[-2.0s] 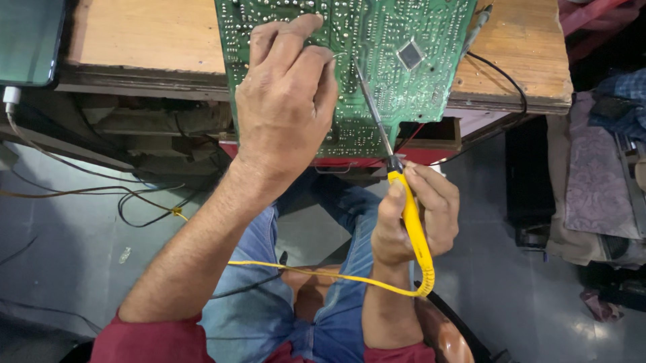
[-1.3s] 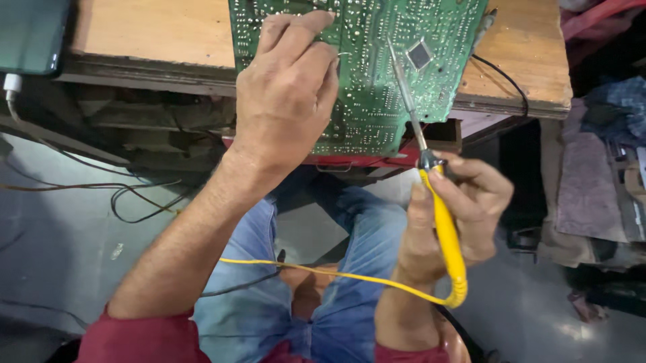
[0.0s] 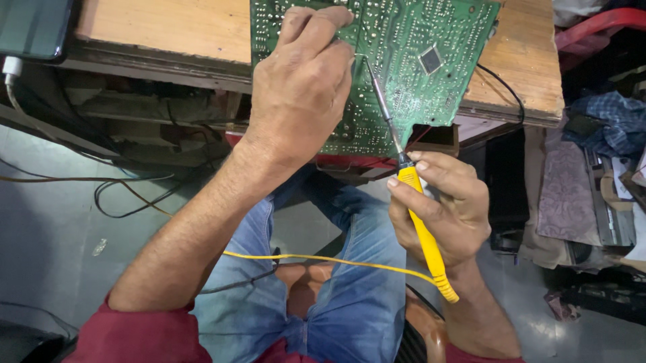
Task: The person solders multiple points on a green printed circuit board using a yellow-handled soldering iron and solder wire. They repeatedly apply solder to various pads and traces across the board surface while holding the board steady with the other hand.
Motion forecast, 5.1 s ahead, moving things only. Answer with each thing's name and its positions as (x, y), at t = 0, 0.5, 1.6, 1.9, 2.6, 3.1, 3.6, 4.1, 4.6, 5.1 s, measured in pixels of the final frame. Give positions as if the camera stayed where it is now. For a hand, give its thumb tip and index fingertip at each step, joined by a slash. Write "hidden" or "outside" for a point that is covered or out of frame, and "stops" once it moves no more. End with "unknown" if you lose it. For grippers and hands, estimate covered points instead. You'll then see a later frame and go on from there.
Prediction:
yellow-handled soldering iron: (409, 178) (409, 177) (413, 172) (412, 170) (411, 169) (410, 165) (412, 165) (409, 165) (419, 165) (409, 164)
solder wire with red and white pack: (357, 54) (357, 56) (360, 53) (361, 52) (360, 52) (203, 13) (196, 14) (203, 14) stops
left hand: (340, 65)/(339, 65) (340, 66)/(339, 65) (342, 64)/(342, 61) (347, 63)/(345, 59) (348, 60)/(347, 55) outside outside outside outside/(246, 2) (248, 1)/(247, 4)
right hand: (394, 182)/(390, 185) (394, 182)/(389, 183) (399, 172)/(402, 172) (395, 171)/(401, 172) (395, 170)/(401, 168) (394, 167)/(402, 164) (395, 166)/(405, 165) (394, 165)/(401, 163) (399, 167)/(408, 163) (392, 165)/(400, 162)

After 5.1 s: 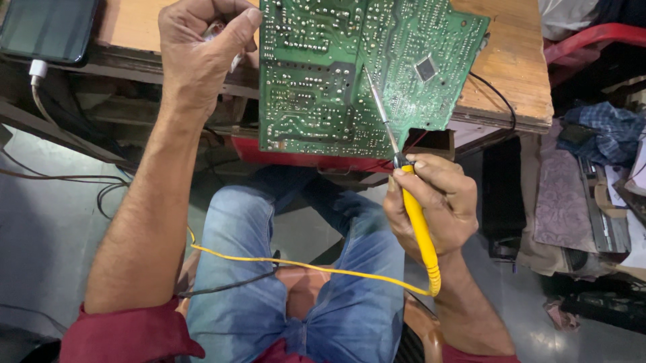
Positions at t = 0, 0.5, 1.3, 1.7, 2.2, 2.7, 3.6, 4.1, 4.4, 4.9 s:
solder wire with red and white pack: (214, 30) (214, 30) (215, 29) (215, 29) (214, 31) (213, 32) (213, 32) (214, 32) (213, 33) (266, 61)
left hand: (255, 18)/(254, 21) (256, 17)/(255, 19) (255, 15)/(255, 16) (258, 15)/(254, 21) (256, 20)/(254, 20) (255, 20)/(255, 20) (256, 18)/(255, 18) (256, 22)/(255, 21) (254, 19)/(252, 23) (289, 45)/(285, 41)

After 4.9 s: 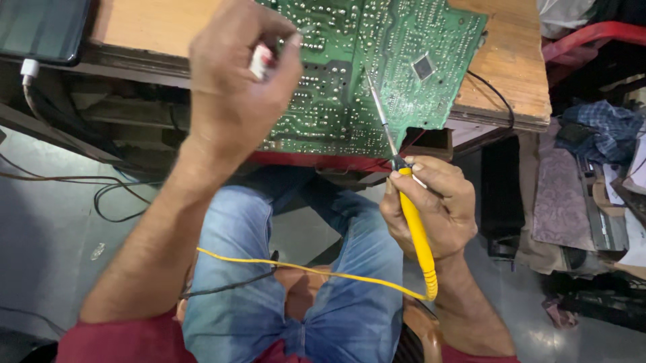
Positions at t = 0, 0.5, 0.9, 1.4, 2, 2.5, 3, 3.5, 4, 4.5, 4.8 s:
solder wire with red and white pack: (261, 61) (352, 68) (355, 66) (353, 65) (354, 66) (355, 68) (354, 69) (268, 52) (213, 40) stops
left hand: (285, 45)/(281, 40) (343, 73)/(337, 70) (344, 68)/(339, 66) (342, 67)/(335, 66) (344, 69)/(337, 66) (345, 70)/(339, 68) (345, 71)/(337, 70) (305, 31)/(305, 32) outside/(201, 7) outside/(208, 2) outside/(207, 2)

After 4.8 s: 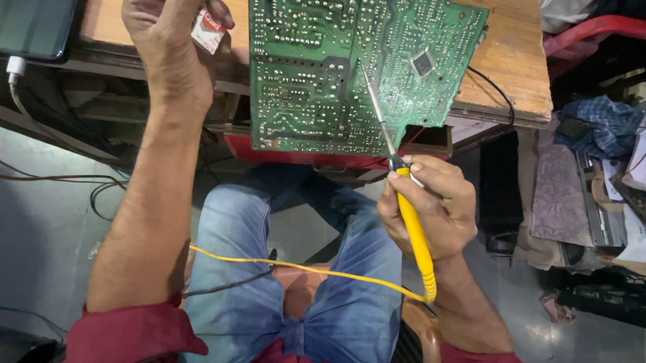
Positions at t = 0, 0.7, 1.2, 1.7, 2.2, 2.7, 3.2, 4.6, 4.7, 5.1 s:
yellow-handled soldering iron: (402, 174) (401, 172) (408, 174) (403, 175) (401, 176) (414, 177) (437, 184) (492, 158) (465, 169) (426, 177)
solder wire with red and white pack: (208, 31) (214, 38) (217, 41) (215, 39) (217, 39) (216, 38) (216, 38) (221, 39) stops
left hand: outside outside outside outside/(218, 2) outside/(222, 4) outside/(218, 1) outside outside outside outside
right hand: (387, 175)/(393, 175) (384, 172)/(391, 171) (395, 172)/(398, 173) (389, 176)/(394, 177) (388, 177)/(392, 176) (403, 175)/(406, 173) (427, 188)/(452, 172) (487, 165)/(514, 152) (462, 172)/(485, 159) (420, 181)/(436, 172)

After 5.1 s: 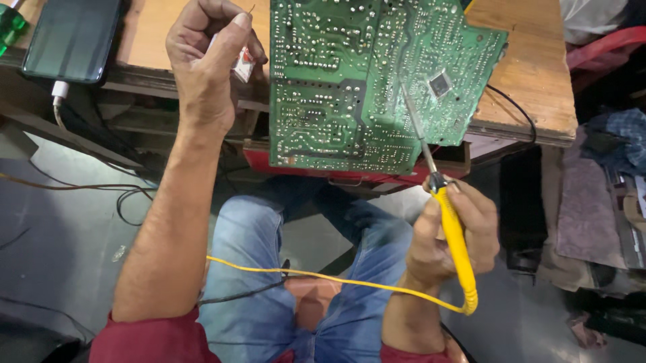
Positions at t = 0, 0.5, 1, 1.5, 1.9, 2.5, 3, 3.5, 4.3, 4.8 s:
yellow-handled soldering iron: (441, 196) (422, 189) (420, 188) (438, 193) (436, 195) (434, 197) (444, 187) (438, 186) (411, 168) (406, 168)
left hand: (242, 19)/(239, 23) (240, 19)/(239, 24) (238, 21)/(239, 23) (240, 21)/(239, 27) (242, 19)/(242, 22) (247, 21)/(246, 25) (248, 23)/(247, 25) (253, 23)/(250, 26) (257, 25)/(256, 27) (257, 25)/(258, 28)
right hand: (436, 199)/(452, 191) (415, 187)/(430, 183) (412, 185)/(427, 179) (430, 193)/(446, 185) (428, 198)/(448, 188) (435, 201)/(447, 184) (451, 195)/(454, 175) (444, 191)/(450, 171) (404, 171)/(422, 159) (399, 172)/(416, 159)

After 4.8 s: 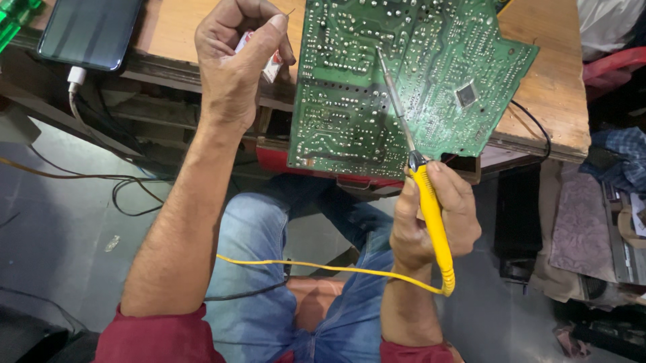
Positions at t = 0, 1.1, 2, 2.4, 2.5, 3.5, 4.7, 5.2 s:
yellow-handled soldering iron: (421, 174) (417, 174) (431, 183) (426, 181) (422, 179) (456, 200) (433, 213) (437, 213)
right hand: (413, 178)/(432, 166) (407, 176)/(429, 166) (424, 185)/(444, 175) (421, 184)/(439, 172) (416, 183)/(434, 171) (456, 206)/(471, 191) (443, 219)/(446, 199) (446, 219)/(449, 199)

